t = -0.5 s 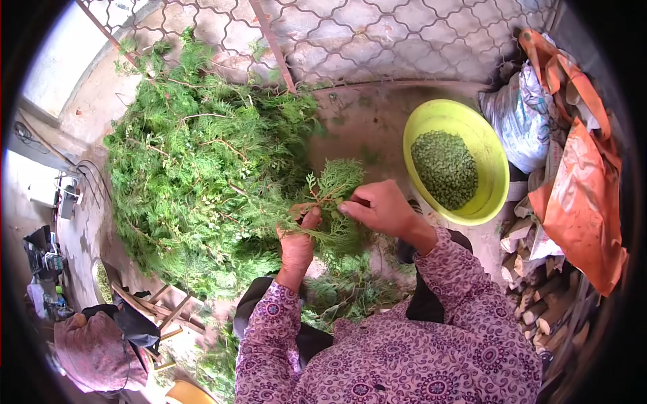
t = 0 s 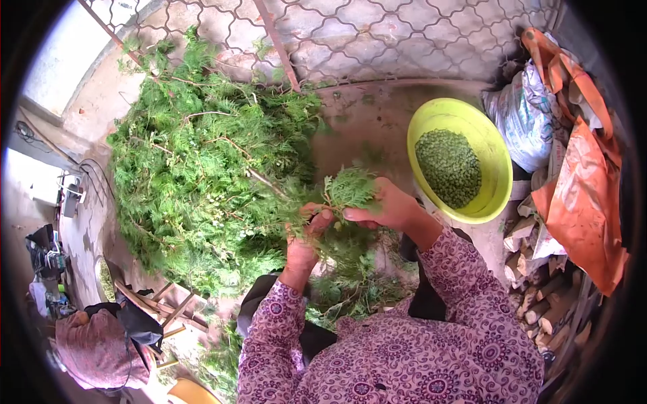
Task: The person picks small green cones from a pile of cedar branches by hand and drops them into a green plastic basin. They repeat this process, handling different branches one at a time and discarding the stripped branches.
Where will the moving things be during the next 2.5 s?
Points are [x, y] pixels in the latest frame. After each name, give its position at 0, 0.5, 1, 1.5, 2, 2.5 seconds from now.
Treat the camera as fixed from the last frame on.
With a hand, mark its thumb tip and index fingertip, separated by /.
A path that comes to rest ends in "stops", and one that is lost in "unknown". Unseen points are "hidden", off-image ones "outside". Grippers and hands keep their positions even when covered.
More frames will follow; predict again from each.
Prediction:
green cedar branch: [330, 207] [308, 194] [317, 202] [300, 200] [324, 214] [329, 217]
left hand: [326, 213]/[325, 210] [309, 203]/[303, 201] [314, 209]/[311, 207] [304, 208]/[300, 208] [322, 221]/[319, 219] [323, 224]/[314, 216]
right hand: [349, 210]/[351, 212] [341, 214]/[340, 218] [328, 224]/[329, 230] [339, 233]/[336, 236] [341, 211]/[332, 203] [348, 211]/[340, 205]

